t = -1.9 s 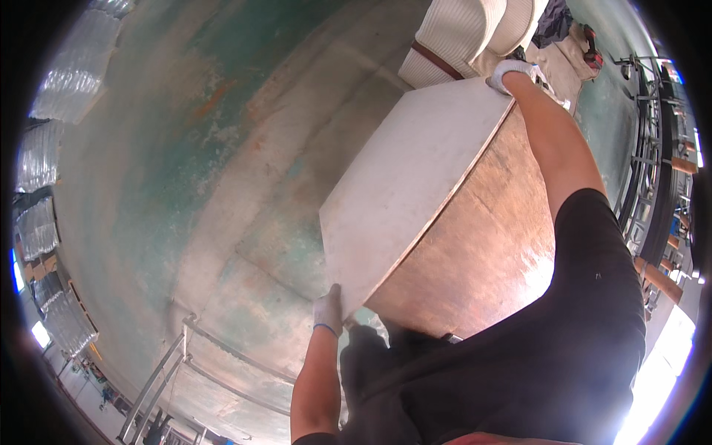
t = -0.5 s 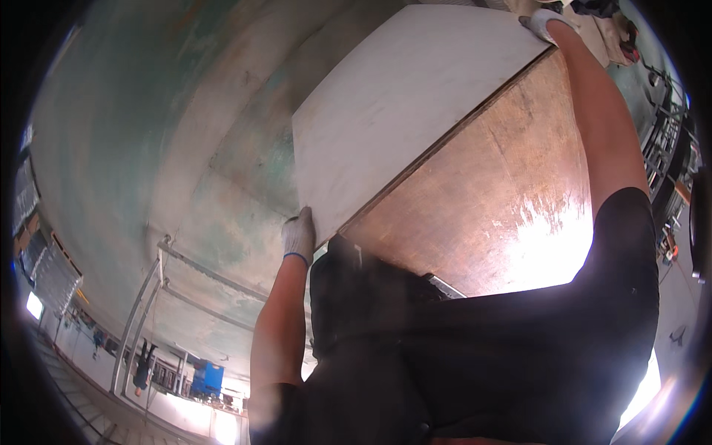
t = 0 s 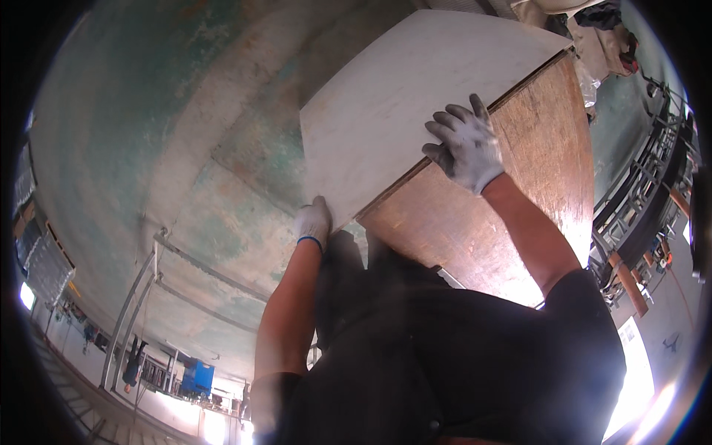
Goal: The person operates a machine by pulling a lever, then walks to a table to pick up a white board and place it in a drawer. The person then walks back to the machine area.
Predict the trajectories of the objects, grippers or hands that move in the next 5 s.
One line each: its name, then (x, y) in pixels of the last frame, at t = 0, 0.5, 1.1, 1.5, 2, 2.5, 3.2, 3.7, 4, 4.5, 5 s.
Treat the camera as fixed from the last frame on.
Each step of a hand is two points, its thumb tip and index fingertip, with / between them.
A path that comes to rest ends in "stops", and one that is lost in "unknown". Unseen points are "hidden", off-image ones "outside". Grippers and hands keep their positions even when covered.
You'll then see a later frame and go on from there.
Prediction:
white board: (412, 102) (398, 104) (349, 157) (310, 194) (331, 205) stops
left hand: (316, 197)/(314, 210) (326, 198)/(326, 193) (329, 220)/(332, 223) (393, 239)/(394, 230) (384, 234)/(387, 227) (359, 258)/(359, 256) (392, 224)/(394, 216) (394, 221)/(395, 211) (394, 225)/(398, 218) (399, 216)/(402, 208) (408, 205)/(407, 199)
right hand: (430, 142)/(434, 116) (409, 156)/(412, 146) (424, 143)/(423, 135) (426, 160)/(436, 142) (425, 237)/(436, 232) (400, 218)/(399, 211) (397, 227)/(399, 226) (398, 230)/(398, 221) (398, 233)/(398, 223) (401, 230)/(404, 221) (412, 219)/(412, 213)

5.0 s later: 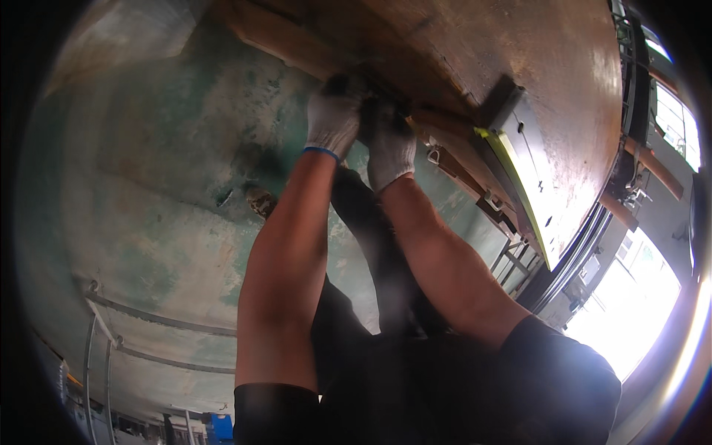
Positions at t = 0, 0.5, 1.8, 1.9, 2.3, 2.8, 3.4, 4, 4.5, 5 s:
left hand: (359, 84)/(356, 81) (346, 121)/(342, 132) (259, 232)/(250, 230) (268, 258)/(256, 251) (367, 299)/(355, 293) (451, 297)/(445, 285) (498, 295)/(497, 287) (482, 339)/(481, 333) (495, 348)/(494, 344) (492, 326)/(490, 321)
right hand: (376, 119)/(374, 113) (399, 213)/(393, 200) (423, 333)/(417, 334) (419, 329)/(413, 331) (447, 324)/(441, 320) (418, 342)/(413, 341) (421, 353)/(417, 350) (405, 347)/(398, 344) (446, 358)/(443, 355) (470, 352)/(466, 351)

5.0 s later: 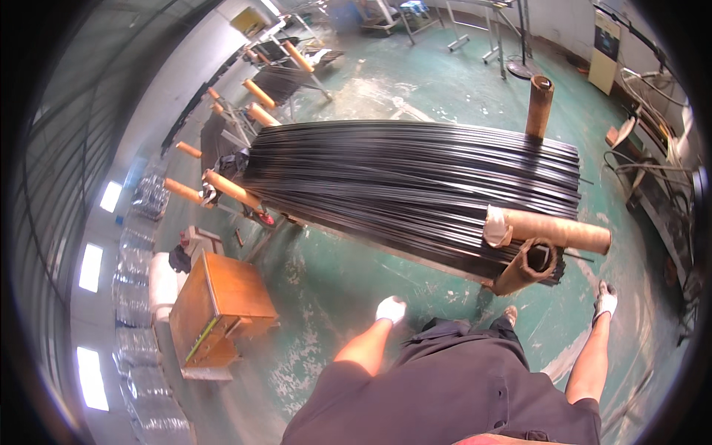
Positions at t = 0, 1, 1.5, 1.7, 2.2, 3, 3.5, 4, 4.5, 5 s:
cardboard tube with plastic wrap end: (548, 230) (543, 196) (353, 313) (358, 376) (384, 402) (402, 407) (341, 349) (357, 155) hidden hidden
left hand: (410, 303)/(405, 303) (415, 356)/(413, 355) (342, 419)/(352, 410) outside/(379, 443) outside outside (473, 431)/(471, 434) (402, 444)/(406, 440) (423, 434)/(429, 431) (540, 414)/(545, 410)
right hand: (603, 281)/(607, 285) (621, 174)/(617, 162) (346, 235)/(337, 216) (289, 343)/(287, 334) (296, 402)/(296, 396) (319, 405)/(315, 400) (320, 325)/(331, 315) (408, 177)/(414, 175) (353, 291)/(352, 288) (353, 396)/(343, 390)

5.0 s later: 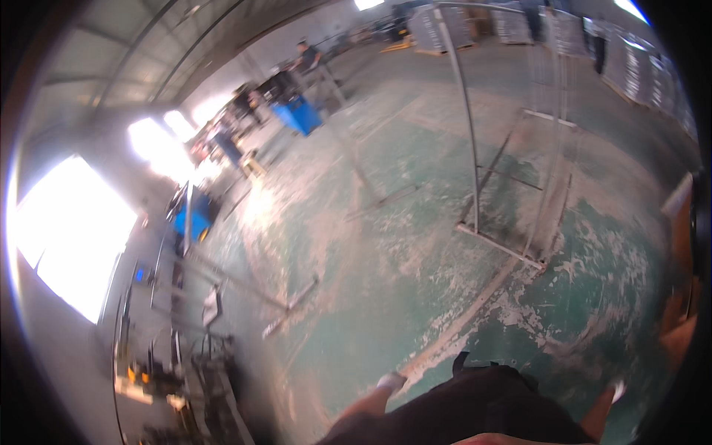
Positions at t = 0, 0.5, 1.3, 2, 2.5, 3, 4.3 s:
left hand: (388, 389)/(381, 387) (364, 337)/(367, 341) (304, 298)/(302, 300) (275, 269)/(276, 276) (270, 238)/(271, 243) (238, 174)/(239, 174) (228, 162)/(228, 163)
right hand: (589, 354)/(597, 351) (535, 246)/(549, 243) (474, 231)/(484, 235) (387, 208)/(393, 214) (339, 190)/(341, 194) (268, 162)/(273, 160) (261, 166)/(266, 166)

